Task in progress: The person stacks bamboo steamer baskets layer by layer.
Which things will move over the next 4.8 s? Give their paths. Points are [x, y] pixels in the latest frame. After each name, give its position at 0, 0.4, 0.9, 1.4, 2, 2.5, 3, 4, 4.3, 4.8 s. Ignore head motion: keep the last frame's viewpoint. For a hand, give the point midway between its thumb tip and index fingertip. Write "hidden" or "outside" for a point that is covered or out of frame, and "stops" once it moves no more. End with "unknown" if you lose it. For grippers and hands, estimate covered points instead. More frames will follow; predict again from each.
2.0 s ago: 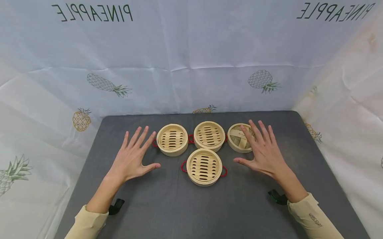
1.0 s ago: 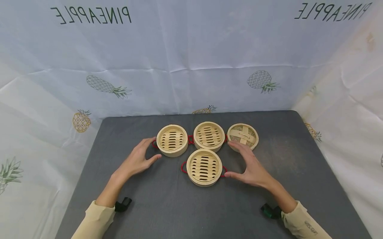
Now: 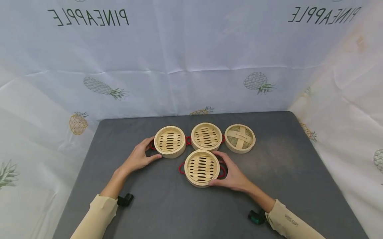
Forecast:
bamboo steamer basket with red handles: [202, 168] [202, 168] [201, 168] [202, 168] [201, 169] [200, 166] [196, 161] [186, 148] [185, 145] [181, 141]
right hand: [211, 168] [207, 171] [205, 170] [205, 170] [205, 171] [204, 168] [200, 163] [191, 150] [190, 147] [185, 143]

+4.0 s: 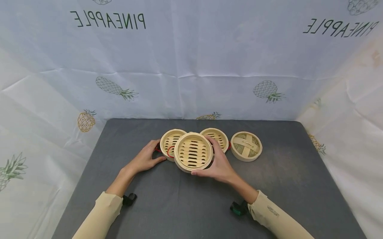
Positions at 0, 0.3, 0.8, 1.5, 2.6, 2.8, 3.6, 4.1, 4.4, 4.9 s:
bamboo steamer basket with red handles: [193, 152] [192, 149] [188, 145] [183, 140] [177, 138] stops
right hand: [197, 154] [197, 151] [192, 147] [187, 141] [180, 138] stops

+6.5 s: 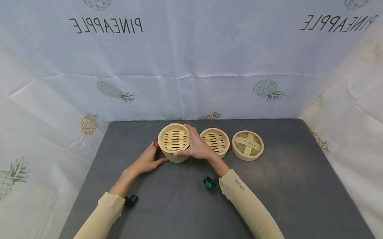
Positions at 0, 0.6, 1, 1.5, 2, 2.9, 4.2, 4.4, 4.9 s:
right hand: [177, 138] [177, 139] [178, 138] [178, 138] [184, 139] [210, 139] [214, 143] [214, 144] [214, 147]

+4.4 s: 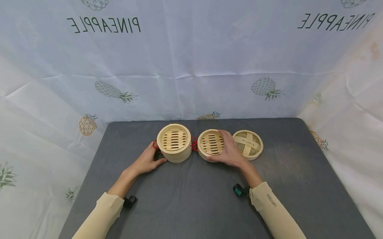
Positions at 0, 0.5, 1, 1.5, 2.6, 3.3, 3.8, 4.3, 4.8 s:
bamboo steamer basket with red handles: [212, 145] [213, 147] [213, 148] [214, 148] [212, 143] [212, 140] [211, 139] [208, 136] [204, 135]
right hand: [213, 144] [213, 147] [214, 148] [214, 149] [214, 145] [213, 141] [211, 139] [209, 138] [205, 136]

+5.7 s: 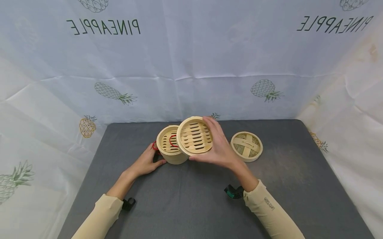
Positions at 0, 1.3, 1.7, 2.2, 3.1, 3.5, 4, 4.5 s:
bamboo steamer basket with red handles: [195, 136] [183, 135] [181, 135] [174, 135] [171, 135] stops
right hand: [196, 138] [184, 137] [181, 137] [175, 137] [171, 136] stops

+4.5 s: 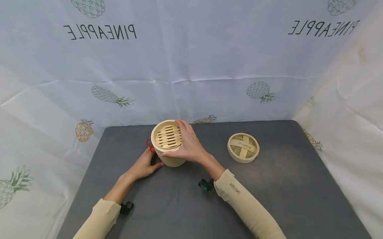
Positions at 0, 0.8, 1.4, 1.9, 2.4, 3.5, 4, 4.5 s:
right hand: [168, 138] [167, 137] [167, 137] [168, 137] [174, 139] [210, 144] [242, 141] [248, 147]

